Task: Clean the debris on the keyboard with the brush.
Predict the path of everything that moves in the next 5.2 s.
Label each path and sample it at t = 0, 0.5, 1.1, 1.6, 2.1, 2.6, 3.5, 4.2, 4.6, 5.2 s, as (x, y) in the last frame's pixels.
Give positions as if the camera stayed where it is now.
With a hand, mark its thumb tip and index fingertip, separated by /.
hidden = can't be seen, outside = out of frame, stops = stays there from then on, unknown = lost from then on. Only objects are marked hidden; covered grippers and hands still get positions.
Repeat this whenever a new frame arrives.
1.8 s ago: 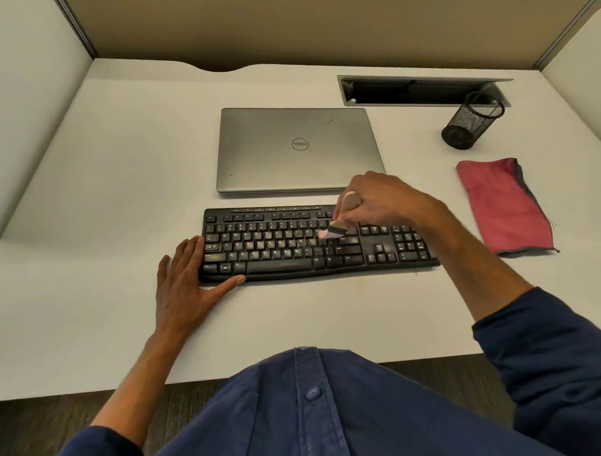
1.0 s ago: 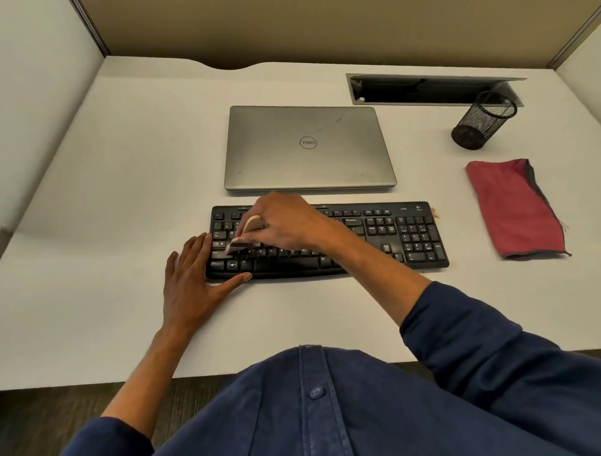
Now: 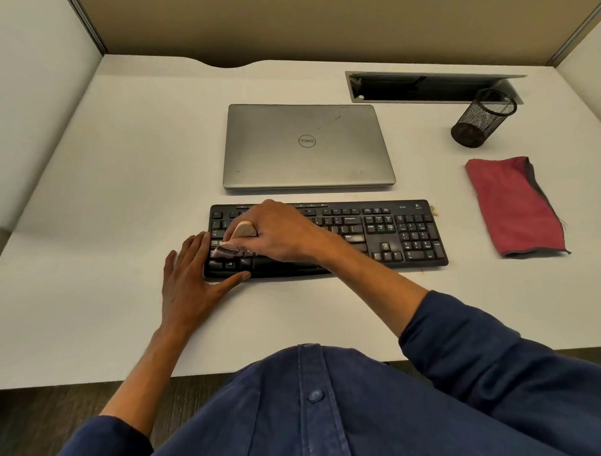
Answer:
wooden brush with pink bristles: (234, 242) (336, 237) (346, 196) (343, 232) (331, 228) (321, 220) (301, 238) (282, 228) (279, 236) (261, 229)
right hand: (225, 241)/(228, 242) (336, 238)/(330, 240) (344, 187)/(341, 196) (339, 219)/(342, 230) (326, 219)/(331, 228) (317, 216)/(321, 228) (292, 229)/(299, 240) (277, 223)/(280, 235) (271, 230)/(273, 243) (254, 225)/(257, 237)

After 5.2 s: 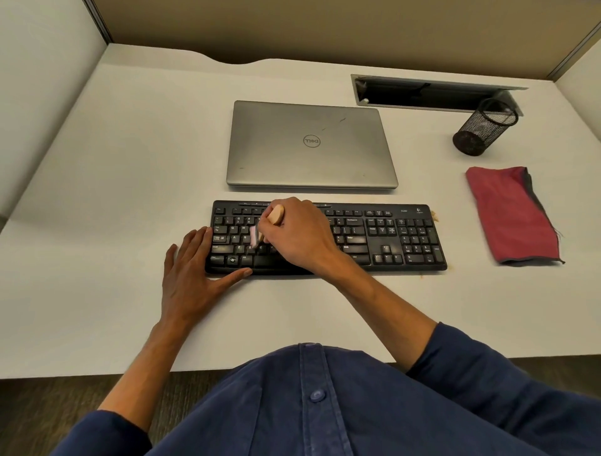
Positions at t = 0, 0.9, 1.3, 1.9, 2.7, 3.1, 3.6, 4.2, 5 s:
wooden brush with pink bristles: (266, 226) (252, 237) (245, 233) (247, 212) (232, 191) (235, 185) (267, 211) (352, 215) (396, 204)
right hand: (259, 222)/(262, 234) (243, 233)/(246, 247) (237, 231)/(240, 244) (239, 210)/(240, 221) (227, 189)/(231, 198) (229, 187)/(228, 193) (260, 204)/(263, 212) (347, 206)/(346, 214) (397, 197)/(393, 203)

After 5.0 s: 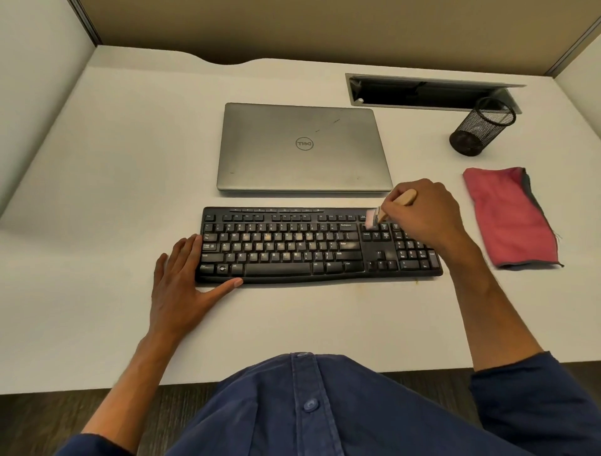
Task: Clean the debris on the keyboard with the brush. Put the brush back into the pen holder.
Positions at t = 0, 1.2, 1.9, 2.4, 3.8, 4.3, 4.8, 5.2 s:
wooden brush with pink bristles: (389, 210) (414, 207) (412, 236) (426, 248) (429, 235) (465, 191) (445, 156) (431, 153)
left hand: (236, 279)/(198, 236) (235, 279)/(197, 236) (235, 279)/(198, 236) (236, 279)/(199, 236) (326, 272)/(297, 239) (345, 261)/(316, 229) (372, 238)/(345, 207) (372, 236)/(346, 207)
right hand: (389, 203)/(385, 209) (414, 204)/(408, 210) (411, 237)/(409, 246) (426, 243)/(418, 245) (431, 229)/(425, 235) (467, 191)/(465, 185) (450, 157)/(446, 165) (436, 162)/(432, 169)

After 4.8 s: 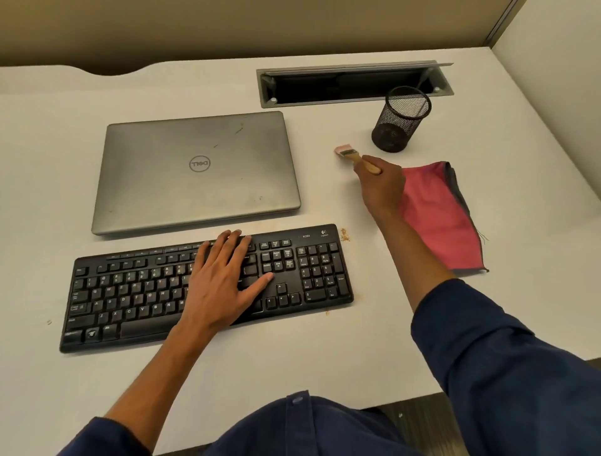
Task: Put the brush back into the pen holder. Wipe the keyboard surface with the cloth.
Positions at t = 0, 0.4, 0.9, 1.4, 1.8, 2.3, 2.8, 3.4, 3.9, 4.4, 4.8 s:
pink cloth with gray trim: (439, 215) (439, 215) (439, 215) (437, 217) (428, 209) (331, 233) (264, 276) (188, 284) (133, 288) (253, 278) (332, 265)
left hand: (269, 272)/(244, 235) (271, 268)/(248, 234) (271, 269)/(248, 235) (270, 285)/(248, 248) (282, 297)/(255, 261) (213, 300)/(183, 266) (127, 341)/(69, 279) (117, 346)/(68, 280) (117, 345)/(73, 284) (113, 347)/(69, 282) (118, 347)/(72, 281)
right hand: (359, 163)/(359, 170) (350, 167)/(349, 174) (352, 168)/(362, 163) (409, 204)/(414, 190) (438, 186)/(425, 192) (330, 200)/(317, 204) (218, 285)/(228, 229) (143, 274)/(151, 235) (101, 290)/(96, 255) (224, 266)/(235, 230) (316, 248)/(333, 223)

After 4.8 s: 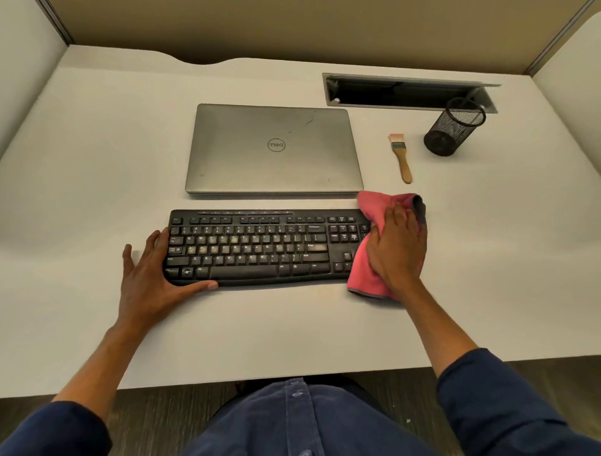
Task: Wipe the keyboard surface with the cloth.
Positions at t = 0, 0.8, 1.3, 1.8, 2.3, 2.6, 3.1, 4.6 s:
pink cloth with gray trim: (388, 244) (359, 246) (398, 272) (352, 269) (278, 245) (220, 236) (221, 265) (225, 244)
left hand: (215, 283)/(174, 226) (215, 284)/(176, 226) (215, 283)/(177, 227) (214, 284)/(176, 228) (212, 283)/(173, 227) (210, 279)/(172, 226) (200, 278)/(153, 228) (209, 277)/(172, 228)
right hand: (378, 226)/(393, 207) (339, 229)/(346, 204) (381, 255)/(392, 227) (326, 253)/(332, 219) (242, 231)/(247, 200) (183, 227)/(183, 198) (177, 272)/(164, 243) (197, 231)/(205, 201)

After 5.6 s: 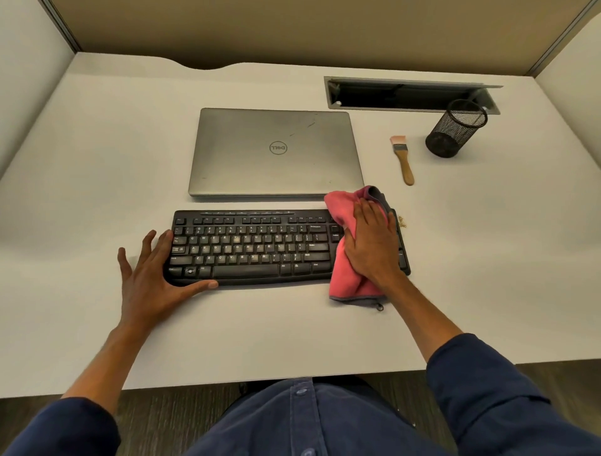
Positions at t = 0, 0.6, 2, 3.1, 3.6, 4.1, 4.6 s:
pink cloth with gray trim: (362, 244) (422, 235) (274, 232) (224, 257) (255, 275) (326, 271) (312, 248)
left hand: (214, 281)/(176, 231) (215, 281)/(177, 230) (215, 280)/(176, 228) (203, 278)/(150, 221) (202, 282)/(176, 231) stops
right hand: (349, 228)/(360, 201) (413, 205)/(424, 187) (232, 223)/(235, 197) (181, 265)/(164, 243) (225, 286)/(204, 263) (301, 264)/(298, 229) (273, 236)/(278, 201)

